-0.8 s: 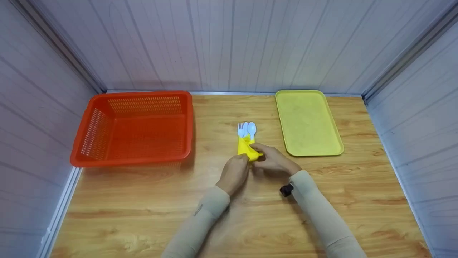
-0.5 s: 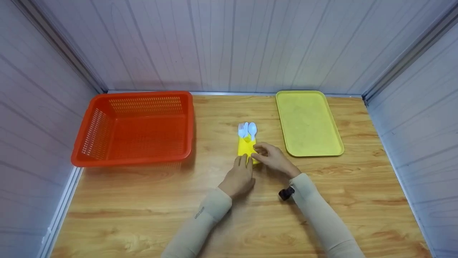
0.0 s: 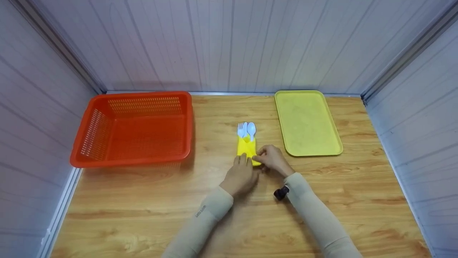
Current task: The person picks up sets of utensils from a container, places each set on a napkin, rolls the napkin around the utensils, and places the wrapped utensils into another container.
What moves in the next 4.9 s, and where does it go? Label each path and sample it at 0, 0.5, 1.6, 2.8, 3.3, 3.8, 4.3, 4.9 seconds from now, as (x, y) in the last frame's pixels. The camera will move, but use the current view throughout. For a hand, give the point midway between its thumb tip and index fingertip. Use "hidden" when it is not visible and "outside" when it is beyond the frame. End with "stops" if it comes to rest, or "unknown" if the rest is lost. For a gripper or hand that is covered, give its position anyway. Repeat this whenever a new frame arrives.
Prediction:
white utensils wrapped in yellow napkin: (247, 144) (247, 144) (247, 144) (235, 145) (231, 143) (238, 140) (238, 140) (209, 126)
left hand: (250, 165) (240, 152) (244, 154) (237, 154) (235, 150) (239, 150) (239, 151) (209, 141)

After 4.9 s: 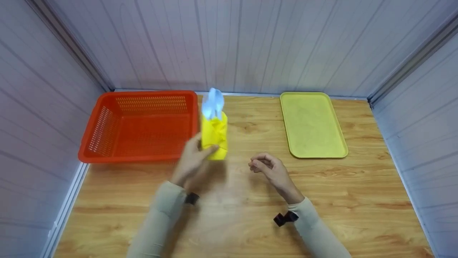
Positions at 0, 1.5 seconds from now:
white utensils wrapped in yellow napkin: (214, 125) (182, 132)
left hand: (214, 140) (177, 141)

